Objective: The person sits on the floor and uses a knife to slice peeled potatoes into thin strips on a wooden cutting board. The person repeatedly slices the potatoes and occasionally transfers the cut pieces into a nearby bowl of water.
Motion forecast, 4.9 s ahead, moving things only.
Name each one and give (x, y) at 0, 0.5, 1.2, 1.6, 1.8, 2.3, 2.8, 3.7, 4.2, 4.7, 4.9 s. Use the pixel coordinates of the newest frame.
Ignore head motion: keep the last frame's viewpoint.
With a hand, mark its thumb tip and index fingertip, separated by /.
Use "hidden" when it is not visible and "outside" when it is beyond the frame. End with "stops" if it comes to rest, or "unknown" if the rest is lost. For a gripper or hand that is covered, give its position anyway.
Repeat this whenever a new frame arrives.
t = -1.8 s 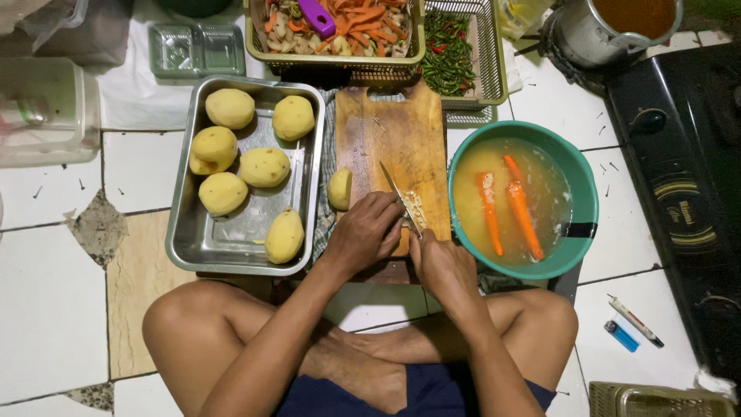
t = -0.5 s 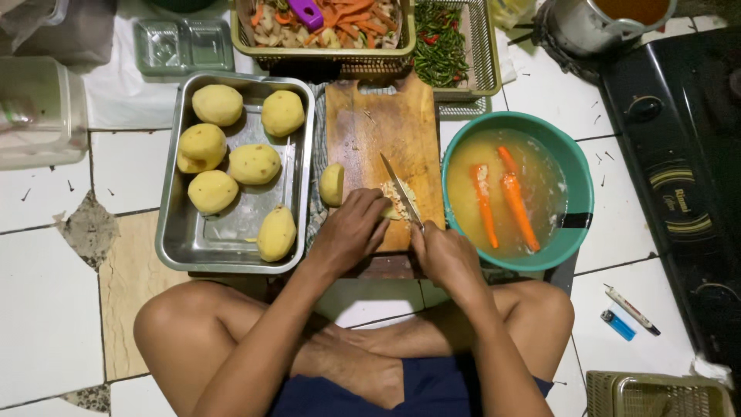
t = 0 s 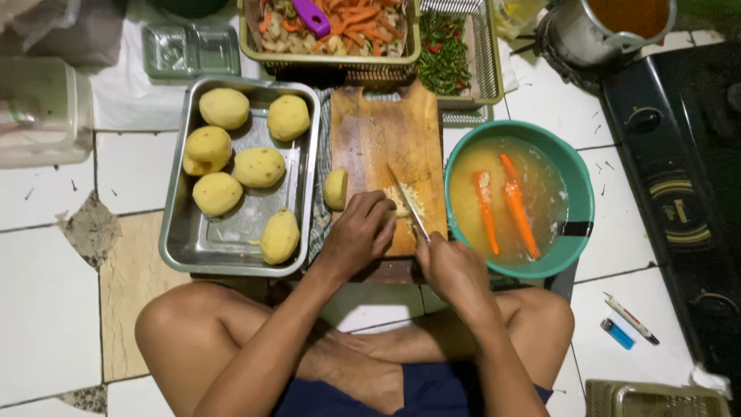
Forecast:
kitchen knife: (411, 208) (405, 202) (405, 207) (398, 209) (398, 205) (400, 206) (397, 202) (390, 203) (394, 210) (389, 198) (382, 204)
left hand: (397, 218)/(394, 208) (395, 217)/(395, 210) (395, 217)/(392, 209) (393, 215)/(391, 208) (389, 216)/(388, 210) (390, 231)/(387, 213) (391, 217)/(390, 211) (388, 219)/(387, 215) (386, 220)/(385, 215) (387, 220)/(385, 214) (384, 227)/(382, 217)
right hand: (416, 236)/(433, 254) (415, 233)/(431, 249) (414, 238)/(430, 258) (407, 235)/(421, 252) (409, 238)/(424, 253) (411, 234)/(423, 252) (404, 231)/(418, 247) (396, 235)/(414, 251) (403, 242)/(418, 258) (398, 230)/(415, 247) (392, 234)/(407, 252)

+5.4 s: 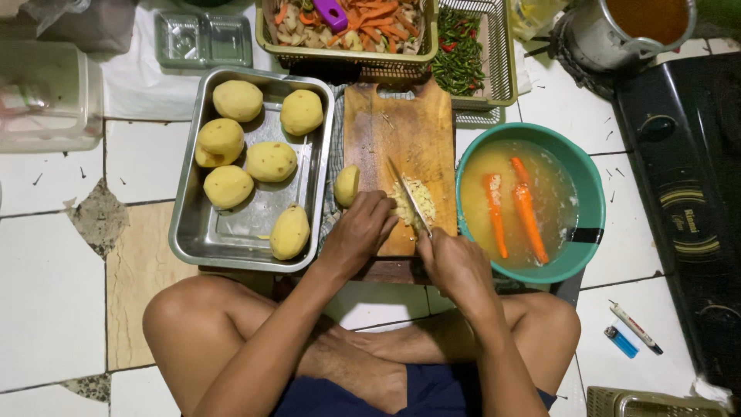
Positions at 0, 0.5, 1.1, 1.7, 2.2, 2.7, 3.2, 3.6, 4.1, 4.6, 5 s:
kitchen knife: (412, 202) (406, 201) (401, 204) (395, 202) (387, 206) (405, 200) (426, 198) (414, 201) (403, 198) (393, 204) (407, 196)
pile of finely chopped potato: (412, 203) (412, 203) (412, 203) (412, 203) (412, 203) (412, 203) (412, 203) (401, 204) (397, 203) stops
left hand: (397, 216)/(392, 210) (396, 214)/(389, 210) (393, 218)/(385, 212) (385, 219)/(378, 215) (381, 222)/(374, 217) (391, 214)/(390, 212) (387, 212)/(386, 200) (389, 214)/(393, 201) (386, 210)/(388, 201) stops
right hand: (419, 233)/(434, 252) (412, 229)/(429, 251) (408, 230)/(423, 251) (403, 234)/(418, 253) (395, 237)/(406, 263) (411, 232)/(424, 255) (434, 230)/(437, 253) (420, 229)/(427, 258) (408, 229)/(422, 251) (400, 233)/(412, 259) (415, 226)/(425, 251)

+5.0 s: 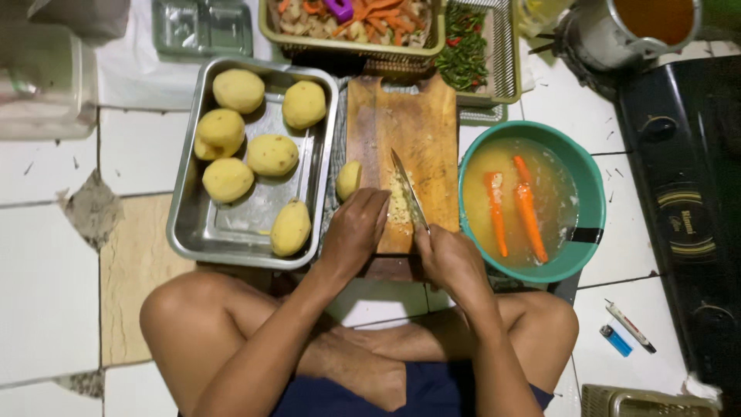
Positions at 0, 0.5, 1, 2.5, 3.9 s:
kitchen knife: (411, 193) (396, 199) (398, 198) (494, 212) (411, 201)
pile of finely chopped potato: (399, 199) (408, 201) (415, 196) (487, 190) hidden
peeled potato half: (348, 180) (348, 180) (348, 180) (348, 180) (383, 206)
left hand: (387, 205)/(391, 197) (381, 193)/(389, 177) (379, 189)/(389, 173) (483, 203)/(483, 202) (391, 226)/(378, 197)
right hand: (419, 224)/(427, 249) (394, 232)/(388, 272) (395, 233)/(402, 259) (502, 234)/(506, 243) (417, 235)/(427, 229)

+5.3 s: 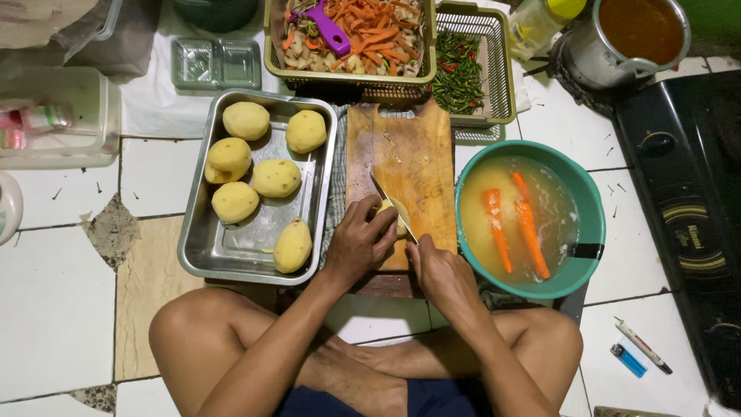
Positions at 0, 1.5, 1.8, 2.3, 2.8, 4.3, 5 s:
right hand: (407, 248)/(423, 257) (421, 257)/(437, 267) (407, 249)/(424, 260) (422, 259)/(438, 269) (425, 248)/(434, 259) (423, 256)/(435, 267) (404, 256)/(423, 266)

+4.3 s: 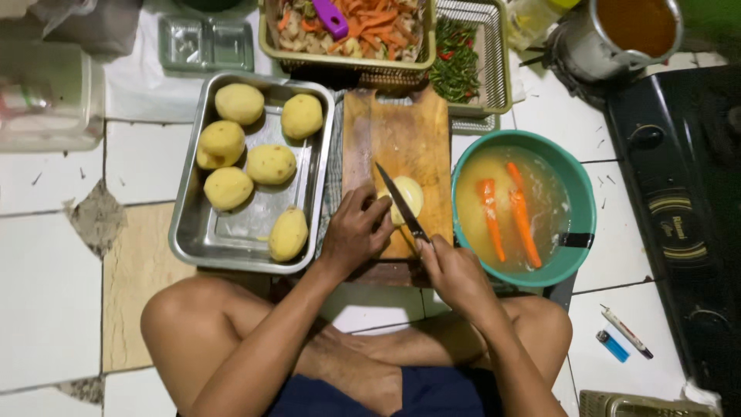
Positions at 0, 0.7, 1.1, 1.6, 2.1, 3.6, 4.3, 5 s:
kitchen knife: (404, 208) (391, 210) (395, 203) (411, 208) (438, 201) (389, 223) (424, 207) (426, 206)
peeled potato half: (384, 207) (388, 206) (393, 213) (372, 204) (363, 212) stops
stack of thin potato slices: (408, 197) (408, 197) (408, 197) (408, 197) (410, 195) (398, 191) (413, 219) (410, 218)
left hand: (389, 210)/(391, 201) (386, 211)/(390, 203) (400, 220)/(391, 196) (393, 215)/(395, 200) (418, 209)/(401, 201) (394, 198)/(384, 157) (397, 208)/(400, 186) (383, 208)/(391, 192)
right hand: (420, 244)/(432, 256) (401, 243)/(420, 254) (410, 235)/(412, 260) (422, 225)/(417, 253) (442, 221)/(426, 242) (391, 238)/(398, 245) (432, 234)/(433, 249) (431, 232)/(430, 253)

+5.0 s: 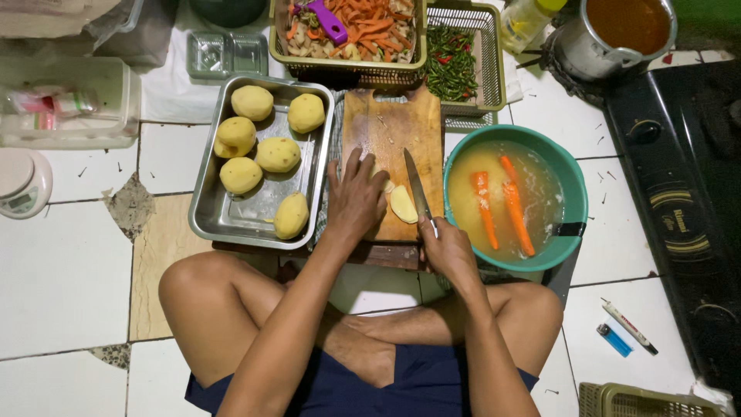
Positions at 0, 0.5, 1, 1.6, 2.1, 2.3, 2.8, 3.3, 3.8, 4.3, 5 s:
loose potato slice: (376, 183) (373, 176) (359, 173) (360, 182) stops
left hand: (378, 194)/(385, 180) (409, 214)/(406, 186) (382, 205)/(386, 196) (420, 222)/(407, 188) (400, 206)/(407, 198) (405, 204)/(409, 197) (405, 205)/(406, 198) stops
right hand: (423, 217)/(423, 238) (423, 223)/(432, 236) (428, 223)/(436, 238) (427, 224)/(437, 236) (426, 224)/(435, 236) (427, 230)/(441, 243) (428, 225)/(439, 236) (424, 225)/(437, 237) (422, 227)/(432, 237) stops

